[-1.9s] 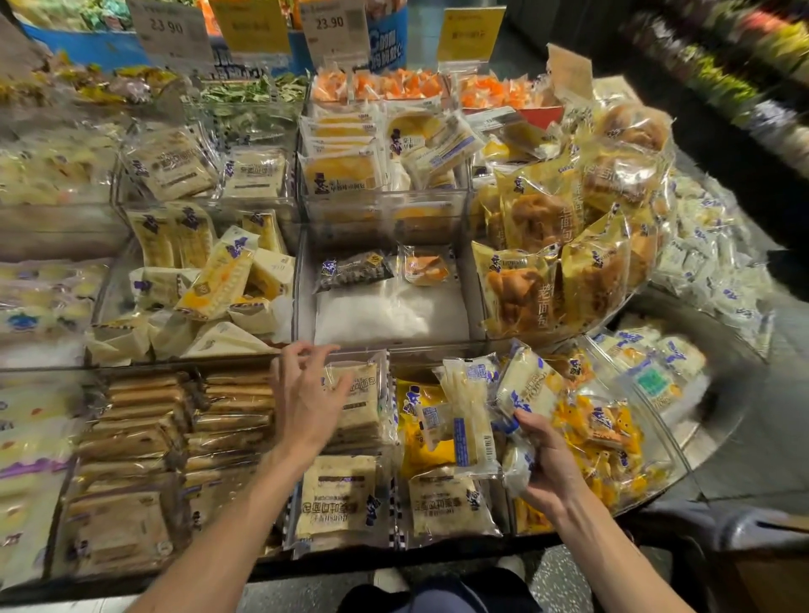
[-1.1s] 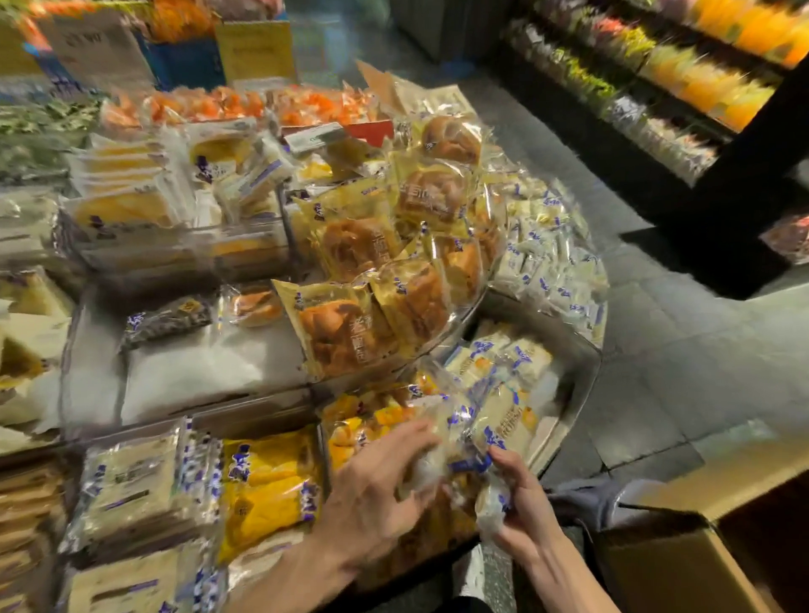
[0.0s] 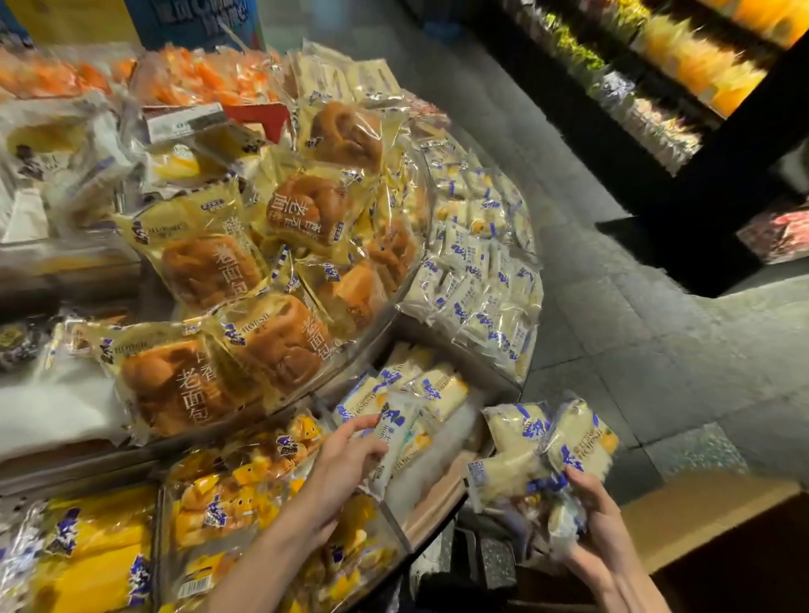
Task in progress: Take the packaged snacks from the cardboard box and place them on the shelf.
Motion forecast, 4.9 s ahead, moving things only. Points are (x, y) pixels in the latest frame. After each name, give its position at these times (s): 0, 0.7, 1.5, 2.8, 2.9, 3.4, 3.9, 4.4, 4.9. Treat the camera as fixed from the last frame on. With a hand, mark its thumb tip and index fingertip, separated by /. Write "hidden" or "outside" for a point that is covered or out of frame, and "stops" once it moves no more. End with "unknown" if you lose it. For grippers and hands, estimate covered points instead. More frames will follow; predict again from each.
slim white snack packet: (394, 436) (477, 240) (460, 245) stops
pale cake packet with blue logo: (512, 449) (563, 325) (549, 293) (486, 314) (472, 326) (427, 437) hidden hidden hidden
pale cake packet with blue logo: (580, 440) (622, 315) (601, 283) (543, 283) (534, 287) (524, 319) (500, 368) (496, 392) (485, 407)
small white snack packet: (564, 521) (612, 370) (592, 333) (557, 344) (550, 347) (542, 378) (533, 431) (555, 435) (568, 396)
left hand: (389, 445)/(389, 419) (496, 260)/(488, 230) (549, 352)/(549, 305) (492, 306)/(482, 281) (473, 325)/(465, 286) (428, 452)/(415, 420) (426, 493)/(426, 473) (501, 400)/(491, 351) (482, 418)/(476, 410)
right hand: (568, 484)/(532, 441) (623, 340)/(583, 328) (592, 302)/(563, 297) (549, 318)/(507, 314) (545, 322)/(504, 324) (533, 352)/(498, 348) (501, 403)/(487, 393) (512, 433)/(501, 416) (554, 359)/(543, 378)

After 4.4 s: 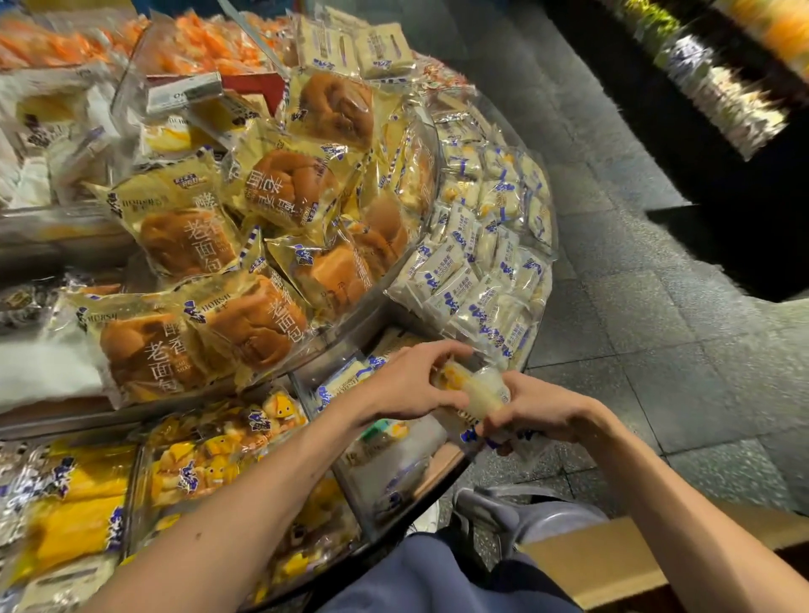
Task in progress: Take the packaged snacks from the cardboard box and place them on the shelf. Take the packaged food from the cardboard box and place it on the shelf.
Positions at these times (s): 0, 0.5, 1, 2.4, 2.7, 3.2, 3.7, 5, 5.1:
small white snack packet: (528, 442) (554, 401) (530, 386) hidden hidden hidden hidden hidden hidden
bunch of blue-striped pastry packets: hidden hidden hidden hidden outside outside outside outside (731, 590)
left hand: (471, 399)/(471, 346) (460, 413)/(455, 405) (487, 404)/(475, 424) (804, 594)/(772, 579) outside outside outside (767, 607)/(779, 542) (670, 549)/(689, 489)
right hand: (483, 434)/(475, 415) (543, 360)/(530, 379) (534, 352)/(514, 358) outside outside outside outside outside outside/(760, 513)

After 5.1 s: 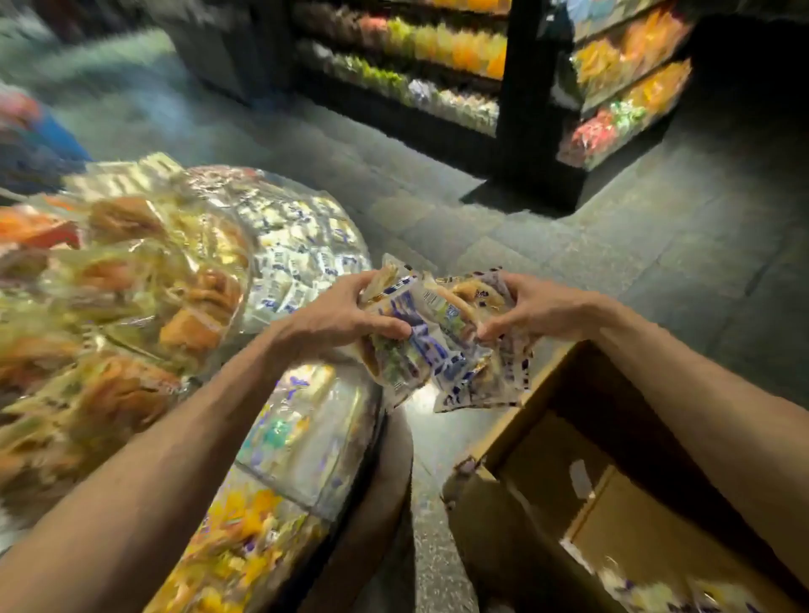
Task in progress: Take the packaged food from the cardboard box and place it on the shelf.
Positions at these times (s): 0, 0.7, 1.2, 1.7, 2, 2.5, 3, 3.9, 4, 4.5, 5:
bunch of blue-striped pastry packets: (445, 336) (20, 557) outside outside outside outside outside outside outside outside (201, 446)
slim white snack packet: hidden hidden hidden hidden hidden outside outside outside outside (14, 530) (230, 338)
left hand: (407, 335)/(410, 303) outside outside outside outside outside outside outside outside (4, 556)/(4, 519) (220, 338)/(217, 324)
right hand: (481, 339)/(466, 300) (23, 521)/(56, 525) outside outside outside outside outside outside outside outside/(86, 518) unknown

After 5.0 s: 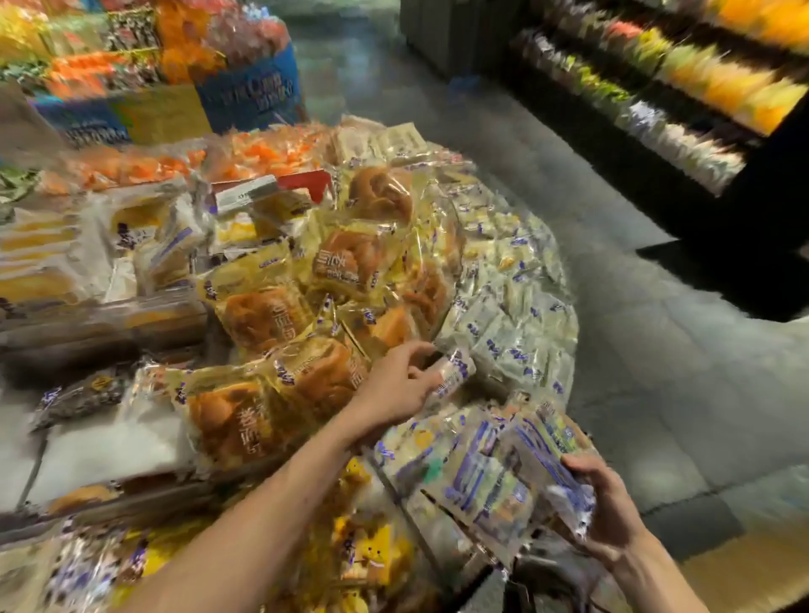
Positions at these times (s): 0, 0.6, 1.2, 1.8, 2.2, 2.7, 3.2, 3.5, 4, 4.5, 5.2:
bunch of blue-striped pastry packets: (418, 511) (572, 414) (540, 377) (127, 494) outside outside outside outside outside (84, 548) (87, 552)
slim white snack packet: (449, 373) (485, 298) hidden hidden hidden hidden hidden hidden hidden hidden hidden
round orange pastry packet: hidden hidden hidden outside outside (5, 455) outside stops
round orange pastry packet: hidden hidden hidden hidden hidden hidden hidden hidden (21, 416) (159, 430) hidden
left hand: (442, 371)/(437, 349) (491, 327)/(486, 322) (531, 329)/(509, 319) outside/(27, 517) outside (37, 440)/(14, 417) outside/(32, 401) outside/(42, 496) outside/(10, 432) (163, 405)/(146, 397) (49, 585)/(60, 524)

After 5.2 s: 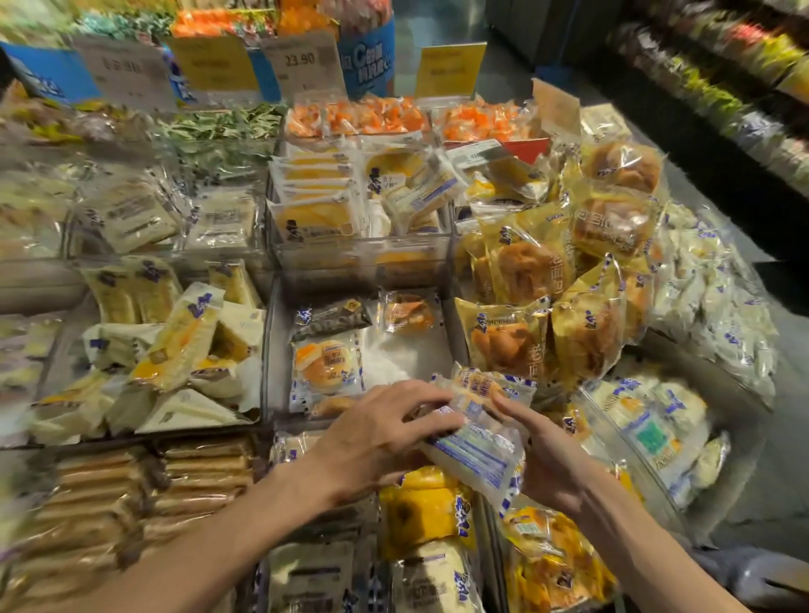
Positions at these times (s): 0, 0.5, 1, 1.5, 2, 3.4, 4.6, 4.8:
round orange pastry packet: hidden (512, 430) (506, 420) (385, 427) (327, 365) hidden hidden hidden
left hand: (434, 459)/(463, 408) (388, 331)/(381, 325) (404, 346)/(389, 315) (373, 403)/(368, 373) (314, 355)/(302, 347) outside outside outside
right hand: (482, 394)/(455, 400) (516, 417)/(496, 413) (509, 423)/(498, 413) (390, 442)/(390, 409) (344, 358)/(350, 344) outside outside outside

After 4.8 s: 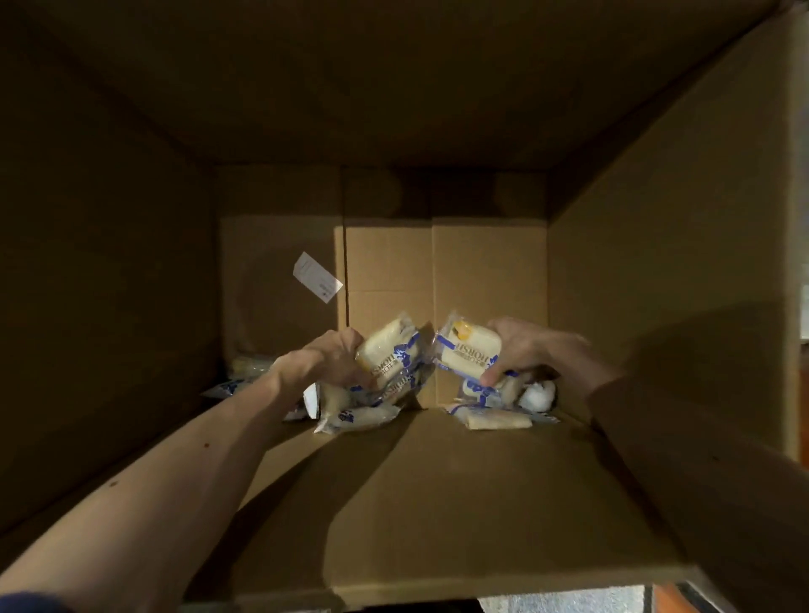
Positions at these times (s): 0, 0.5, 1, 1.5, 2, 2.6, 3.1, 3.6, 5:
pale cake packet with blue logo: (389, 346) (175, 260) hidden hidden hidden hidden hidden outside hidden
pale cake packet with blue logo: (468, 348) (357, 260) hidden hidden hidden hidden hidden hidden hidden
bunch of pale cake packets: (360, 394) (188, 392) hidden hidden hidden hidden outside outside outside
left hand: (376, 388)/(366, 361) (195, 346)/(167, 325) unknown
right hand: (483, 388)/(484, 354) (399, 320)/(389, 245) unknown

